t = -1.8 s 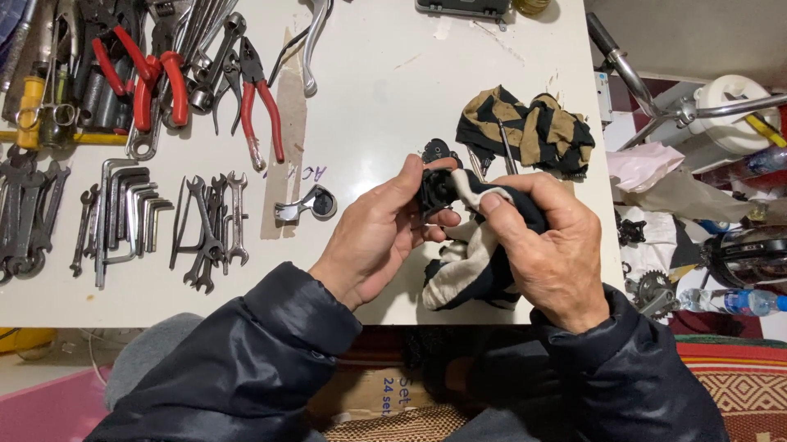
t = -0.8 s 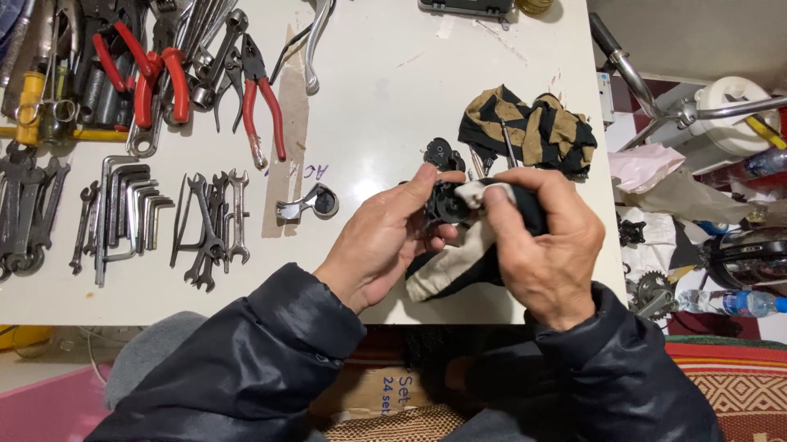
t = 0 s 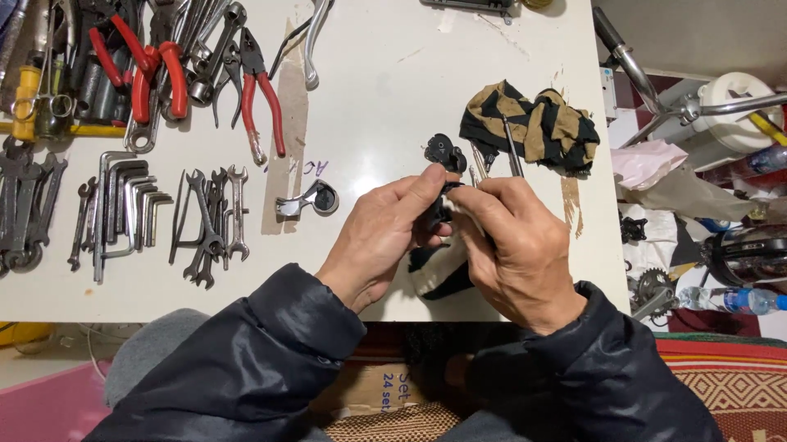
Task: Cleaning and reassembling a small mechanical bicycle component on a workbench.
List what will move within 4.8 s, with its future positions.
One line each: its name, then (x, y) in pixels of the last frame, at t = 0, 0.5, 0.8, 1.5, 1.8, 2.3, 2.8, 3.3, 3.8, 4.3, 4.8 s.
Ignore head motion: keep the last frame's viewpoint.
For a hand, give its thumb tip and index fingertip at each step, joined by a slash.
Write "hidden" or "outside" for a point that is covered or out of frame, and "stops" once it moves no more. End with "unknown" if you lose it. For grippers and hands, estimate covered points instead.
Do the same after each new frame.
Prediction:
black and white striped cloth: (453, 260) (463, 265) (462, 253) (478, 234) (462, 244) (461, 241) (454, 267) (455, 271) (472, 251) (454, 267) (445, 280)
left hand: (440, 168)/(464, 181) (448, 173)/(468, 177) (451, 179)/(470, 185) (449, 180)/(472, 182) (440, 169)/(464, 178) (452, 180)/(469, 170) (437, 163)/(463, 183) (441, 170)/(463, 188) (441, 166)/(450, 192) (436, 164)/(439, 196) (448, 182)/(453, 188)
right hand: (459, 208)/(456, 190) (474, 204)/(477, 198) (472, 205)/(470, 198) (480, 208)/(489, 191) (471, 221)/(484, 187) (474, 208)/(481, 186) (462, 216)/(453, 201) (466, 222)/(451, 212) (492, 204)/(469, 209) (468, 205)/(457, 198) (461, 220)/(458, 212)

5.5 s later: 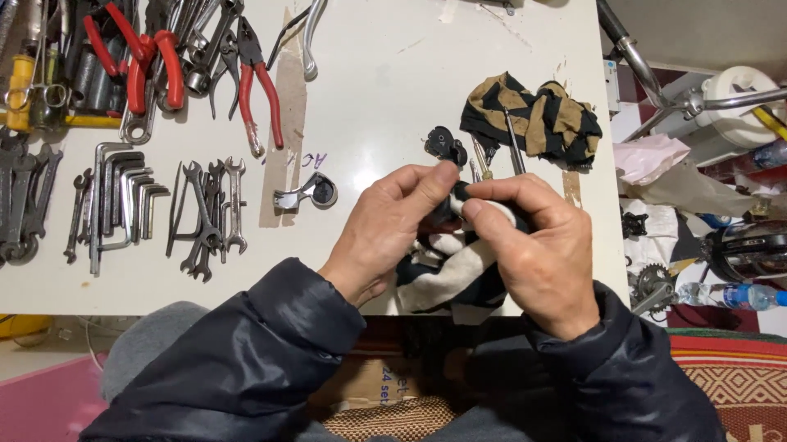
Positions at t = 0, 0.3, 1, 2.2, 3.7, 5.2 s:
black gear shifter mechanism: (445, 209) (442, 210) (438, 195) (418, 174) (374, 167) (366, 171)
black and white striped cloth: (455, 268) (443, 263) hidden (593, 256) (601, 268) (592, 276)
left hand: (450, 167)/(458, 186) (449, 172)/(451, 190) (429, 152)/(459, 184) (399, 138)/(420, 165) (374, 158)/(371, 153) (403, 232)/(393, 234)
right hand: (472, 204)/(469, 194) (458, 222)/(459, 209) (530, 193)/(525, 174) (567, 183)/(572, 174) (573, 202)/(572, 169) (595, 178)/(600, 179)

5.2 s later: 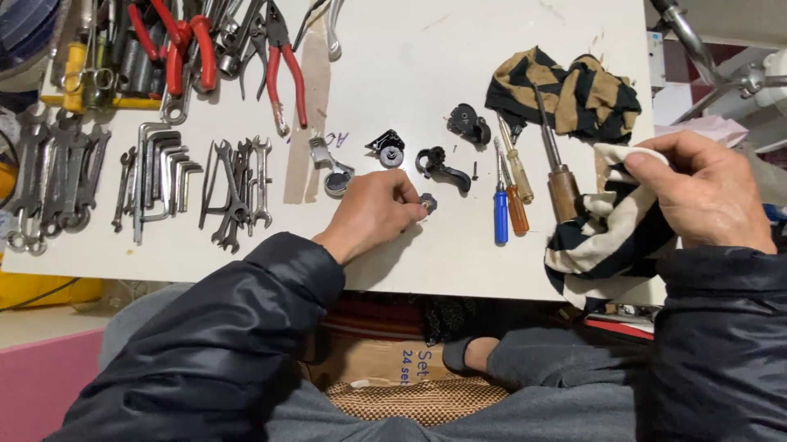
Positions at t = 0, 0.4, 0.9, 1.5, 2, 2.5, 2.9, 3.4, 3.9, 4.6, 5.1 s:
black and white striped cloth: (605, 233) (622, 227) (598, 244) stops
tan and black striped cloth: (563, 96) (563, 96) (563, 96) (563, 96) (559, 93) (682, 18) (672, 83) (563, 114) (577, 112) (559, 103) (551, 100)
small round metal washer: hidden (446, 204) (451, 206) (454, 207) (459, 183) (464, 168) (472, 155) (503, 135) (536, 114) (535, 113) (527, 133)
left hand: (424, 210)/(414, 212) (447, 205)/(440, 199) (450, 206)/(452, 198) (452, 204)/(450, 192) (453, 184)/(453, 177) (456, 166)/(458, 168) (463, 157)/(463, 159) (538, 129)/(534, 123) (526, 116)/(522, 117) (531, 105)/(531, 117) (514, 127)/(521, 132)
right hand: (631, 154)/(637, 156) (608, 171)/(606, 167) (599, 178)/(600, 165) (605, 125)/(634, 108) (635, 98)/(637, 95) outside outside (560, 136)/(568, 118) (604, 97)/(616, 71) (564, 143)/(584, 108) (583, 120)/(600, 80)

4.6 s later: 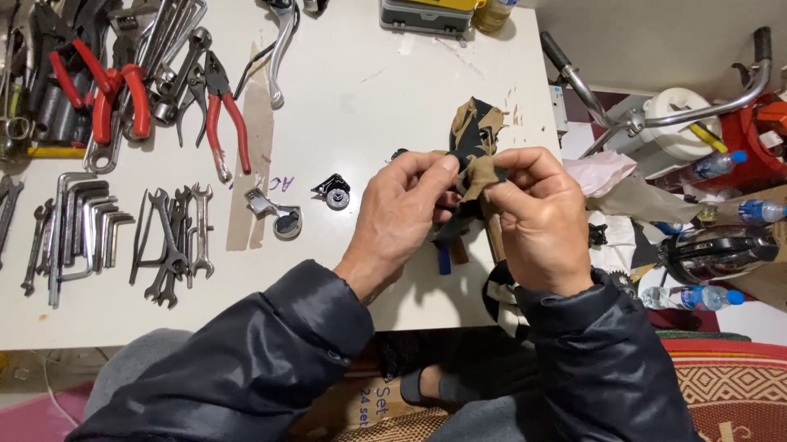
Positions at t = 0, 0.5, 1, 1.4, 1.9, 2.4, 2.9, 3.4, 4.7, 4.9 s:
tan and black striped cloth: (473, 160) (467, 158) (462, 164) (447, 157) (449, 154) (456, 169) (450, 156) (448, 154) (452, 160) (447, 151)
small round metal washer: (456, 166) (452, 182) (450, 178) (449, 177) (448, 177) (446, 176) hidden hidden (441, 178) hidden
left hand: (451, 161)/(454, 168) (440, 178)/(447, 181) (432, 177)/(440, 179) (438, 178)/(442, 182) (438, 184)/(444, 170) (431, 178)/(433, 168) (441, 180)/(443, 175) (430, 174)/(431, 171) stops
right hand: (483, 190)/(495, 161) (496, 172)/(506, 139) (490, 164)/(509, 144) (468, 172)/(472, 164) (462, 189)/(464, 173) (485, 163)/(499, 150) (451, 181)/(454, 170) (451, 178)/(451, 164) (475, 167)/(477, 152) (451, 191)/(462, 168)

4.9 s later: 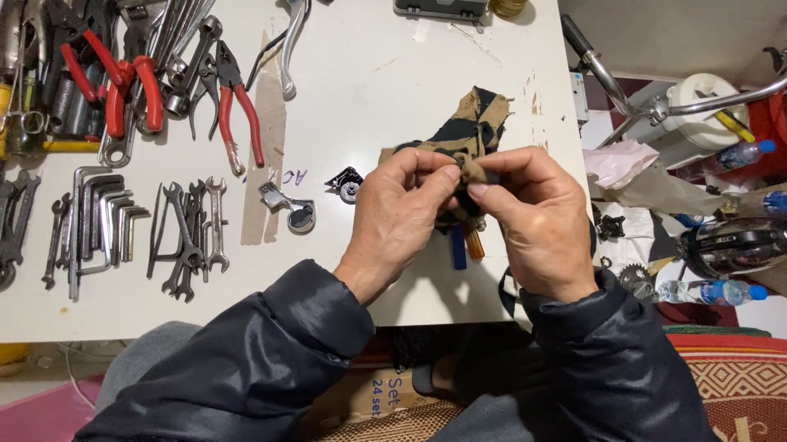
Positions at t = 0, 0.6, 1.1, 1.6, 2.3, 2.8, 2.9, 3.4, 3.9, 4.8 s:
left hand: (451, 169)/(453, 164) (456, 178)/(460, 184) (467, 190)/(467, 177) (450, 187)/(459, 178) (445, 192)/(458, 182) (441, 188)/(450, 170) (440, 182)/(449, 162) (436, 190)/(450, 170) (441, 193)/(456, 173) (435, 193)/(460, 178)
right hand: (471, 185)/(482, 161) (474, 187)/(478, 168) (485, 177)/(494, 160) (465, 178)/(463, 169) (468, 180)/(464, 174) (471, 174)/(476, 164) (469, 180)/(471, 174) (465, 180)/(459, 176) (469, 180)/(467, 176) (458, 188)/(448, 178)

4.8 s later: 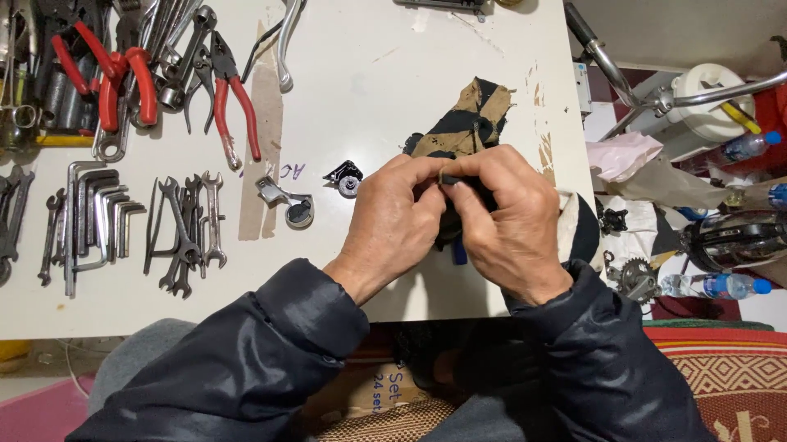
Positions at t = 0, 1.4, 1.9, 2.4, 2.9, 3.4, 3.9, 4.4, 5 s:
left hand: (436, 187)/(461, 171) (439, 184)/(442, 146) (426, 193)/(439, 154) (426, 188)/(434, 158) (423, 188)/(435, 162) (427, 181)/(440, 154) (444, 178)/(453, 152) (435, 187)/(444, 166) (429, 181)/(440, 155)
right hand: (460, 181)/(449, 171) (468, 168)/(460, 164) (449, 177)/(440, 171) (459, 174)/(444, 172) (455, 174)/(442, 173) (464, 178)/(462, 161) (454, 177)/(453, 165) (465, 173)/(461, 165) (464, 182)/(459, 175)

